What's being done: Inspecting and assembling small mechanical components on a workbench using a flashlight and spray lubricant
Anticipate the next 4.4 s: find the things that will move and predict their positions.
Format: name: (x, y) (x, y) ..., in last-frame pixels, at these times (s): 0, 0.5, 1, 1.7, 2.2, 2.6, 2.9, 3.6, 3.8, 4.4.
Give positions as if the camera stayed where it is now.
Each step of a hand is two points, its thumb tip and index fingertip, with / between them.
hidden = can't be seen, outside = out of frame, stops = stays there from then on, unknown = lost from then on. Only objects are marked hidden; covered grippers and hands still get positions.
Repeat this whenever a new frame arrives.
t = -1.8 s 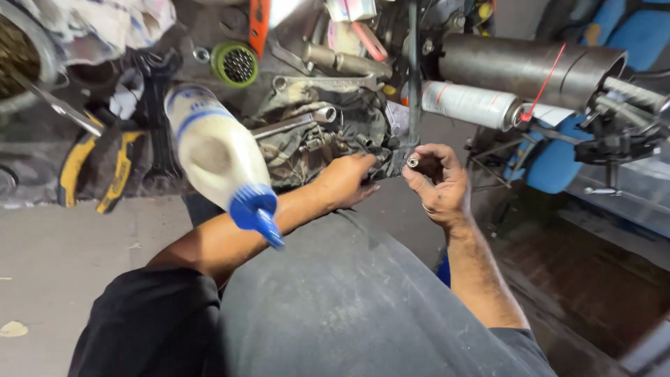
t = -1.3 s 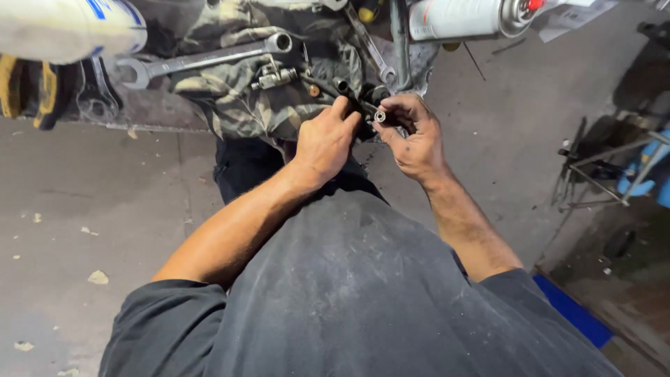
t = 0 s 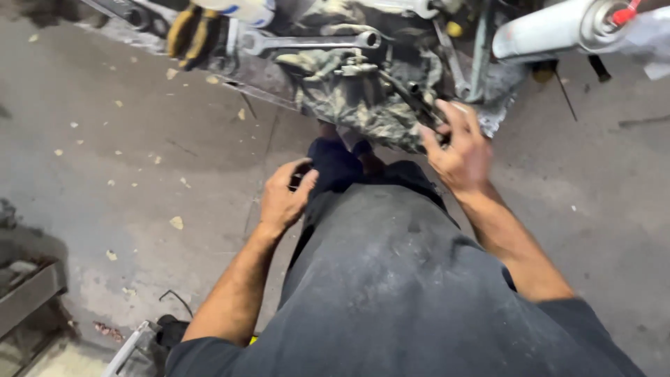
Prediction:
small cylindrical metal nozzle: (438, 112) (438, 112) (438, 112) (438, 112) (438, 112) (438, 112) (429, 121) (420, 140) (419, 139) (434, 129)
left hand: (317, 176)/(309, 163) (262, 175)/(252, 159) (228, 162)/(227, 165) (213, 167)/(230, 159) (311, 126)/(320, 115) (397, 146)/(404, 130) (384, 164)/(389, 154) (418, 152)/(420, 134) (419, 147)/(419, 135) (342, 208)/(352, 200)
right hand: (425, 129)/(440, 106) (489, 207)/(492, 191) (458, 224)/(470, 214) (359, 194)/(360, 192) (385, 184)/(387, 175) (429, 130)/(434, 121) (425, 127)/(432, 116) (422, 145)/(425, 134) (422, 140)/(419, 132) (429, 138)/(430, 120)

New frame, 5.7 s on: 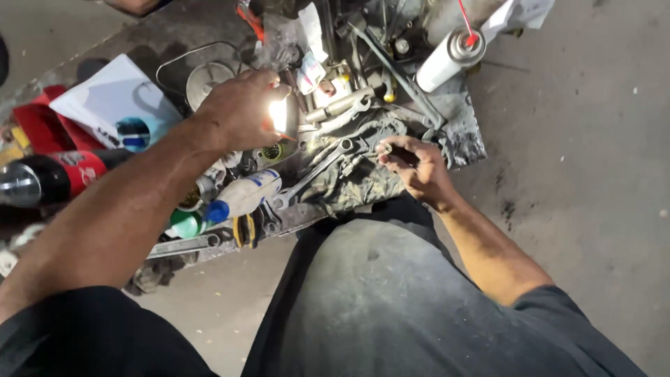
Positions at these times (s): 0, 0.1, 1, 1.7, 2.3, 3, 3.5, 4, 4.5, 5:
orange and black work light: (278, 113) (277, 112) (390, 193) (405, 211) (392, 215) (380, 218) (351, 219) (324, 219) (315, 217) (311, 224)
small cylindrical metal nozzle: (386, 150) (381, 137) (385, 139) (406, 145) (403, 137) (407, 134) (398, 138) (395, 127) (394, 123) (389, 124)
left hand: (275, 139)/(282, 79) (275, 139)/(283, 85) (436, 217)/(355, 165) (433, 219)/(364, 188) (418, 224)/(354, 196) (413, 231)/(341, 203) (383, 237)/(322, 204) (353, 237)/(305, 202) (345, 237)/(297, 201) (342, 241)/(294, 208)
right hand: (402, 159)/(384, 146) (387, 144)/(377, 134) (380, 153)/(376, 138) (399, 155)/(396, 137) (399, 149)/(393, 131) (403, 144)/(397, 126) (396, 147)/(390, 129) (393, 137)/(386, 118) (391, 132)/(383, 113) (384, 135)/(380, 115)

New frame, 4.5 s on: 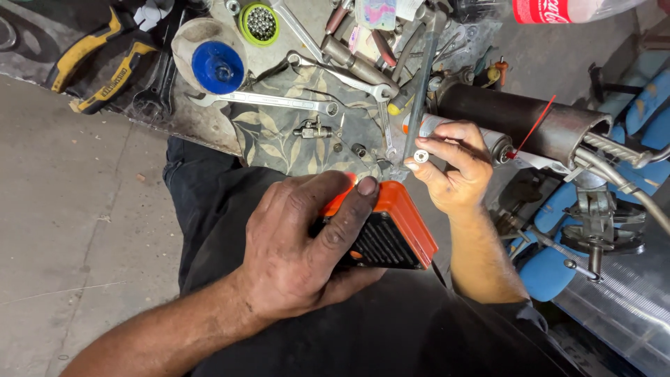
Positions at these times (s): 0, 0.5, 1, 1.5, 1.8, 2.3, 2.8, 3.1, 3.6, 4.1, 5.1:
orange and black work light: (383, 226) (376, 231) (371, 233) (362, 229) (365, 230) (365, 227) (364, 226) (355, 222) (322, 219) (322, 228) (313, 70)
small cylindrical metal nozzle: (421, 156) (423, 156) (416, 152) (415, 150) (417, 150) (413, 148) (411, 149) (409, 148) (388, 147) (364, 130) (392, 166)
left hand: (384, 265)/(368, 186) (381, 267)/(363, 194) (375, 265)/(356, 196) (368, 267)/(350, 191) (371, 266)/(355, 192) (370, 265)/(354, 191) (370, 262)/(353, 190) (360, 262)/(339, 183) (337, 250)/(294, 181) (338, 259)/(296, 193) (341, 128)/(383, 59)
right hand: (408, 158)/(423, 140) (408, 159)/(423, 141) (401, 155)/(415, 137) (400, 153)/(414, 136) (401, 154)/(415, 135) (399, 151)/(412, 134) (398, 151)/(411, 134) (399, 151)/(407, 137) (380, 146)/(388, 141) (359, 129)/(363, 119) (386, 171)/(392, 165)

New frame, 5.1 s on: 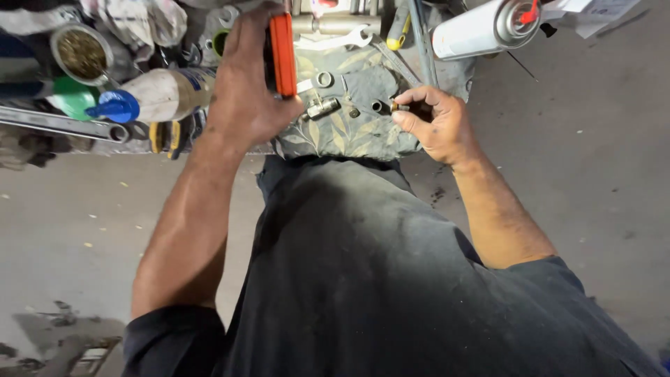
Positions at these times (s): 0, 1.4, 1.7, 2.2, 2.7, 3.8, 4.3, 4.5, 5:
orange and black work light: (281, 54) (226, 15) stops
small cylindrical metal nozzle: (400, 106) (388, 114) (391, 114) (377, 89) (367, 87) hidden hidden hidden hidden
metal injector body with side fitting: (322, 108) (322, 108) (324, 110) (311, 122) (300, 133) (296, 134) (297, 130) (301, 121) (299, 129)
left hand: (289, 95)/(273, 14) (306, 71)/(306, 54) (323, 128)/(324, 103) (311, 127)/(304, 113) (299, 141)/(300, 126) (301, 139)/(294, 122) (296, 132)/(290, 115) (295, 128)/(290, 116) (290, 132)/(284, 123)
right hand: (395, 115)/(400, 105) (382, 122)/(387, 109) (385, 118)/(390, 106) (371, 95)/(373, 84) (365, 88)/(365, 80) (307, 134)/(310, 123) (312, 129)/(309, 116) (315, 134)/(310, 119) (317, 132)/(316, 120)

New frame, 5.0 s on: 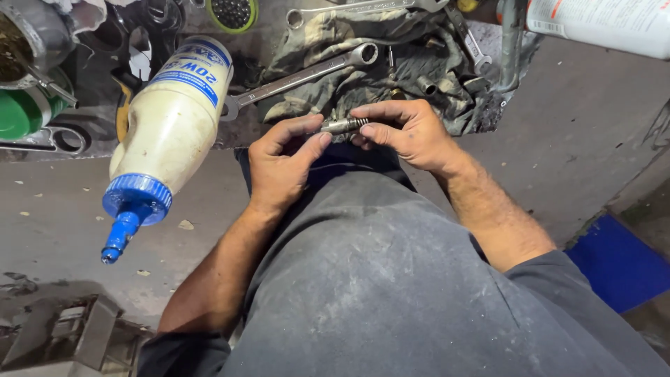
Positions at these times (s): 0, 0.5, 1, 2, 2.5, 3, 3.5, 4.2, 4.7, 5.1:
orange and black work light: outside outside outside outside outside outside outside (287, 231) (351, 181) (339, 195)
metal injector body with side fitting: (335, 127) (322, 128) (316, 137) (371, 133) (408, 119) (439, 114) (428, 126) (443, 120) (419, 126) (405, 121)
small coil spring: (359, 123) (361, 118) (356, 104) (361, 84) stops
left hand: (328, 134)/(319, 121) (313, 134)/(306, 123) (304, 142)/(302, 131) (345, 132)/(348, 122) (313, 225)/(326, 206) unknown
right hand: (361, 131)/(355, 112) (365, 122)/(358, 109) (359, 106)/(355, 92) (350, 148)/(357, 110) (391, 130)/(394, 110) (415, 123)/(421, 100) (398, 128)/(415, 102) (410, 118)/(417, 95) (397, 123)/(394, 105) (391, 126)/(387, 103)

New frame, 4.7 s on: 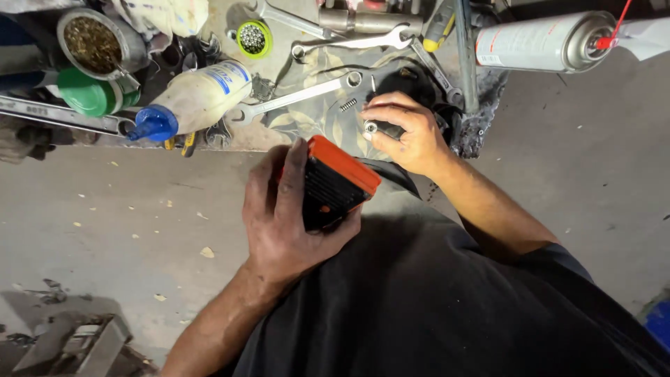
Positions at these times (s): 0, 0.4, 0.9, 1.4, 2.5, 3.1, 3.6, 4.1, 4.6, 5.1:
orange and black work light: (335, 182) (321, 194) (310, 191) (307, 191) (320, 187) (353, 192) (349, 194) (335, 193) (305, 189) (293, 191)
metal injector body with side fitting: (381, 130) (374, 127) (376, 118) (366, 119) (384, 125) (386, 141) (391, 135) (390, 117) (365, 110) (331, 95)
left hand: (354, 201)/(299, 146) (330, 214)/(268, 165) (289, 211)/(220, 170) (275, 215)/(218, 174) (293, 213)/(236, 170) (316, 221)/(272, 164) (311, 223)/(269, 169) (304, 226)/(258, 171) (284, 217)/(221, 173) (286, 220)/(215, 170)
right hand: (368, 130)/(363, 114) (365, 134)/(361, 115) (369, 128)/(368, 105) (358, 122)/(359, 107) (384, 136)/(384, 122) (388, 149)/(390, 136) (393, 141)/(398, 130) (393, 129)/(395, 119) (366, 118)/(373, 105) (338, 108)/(339, 95)

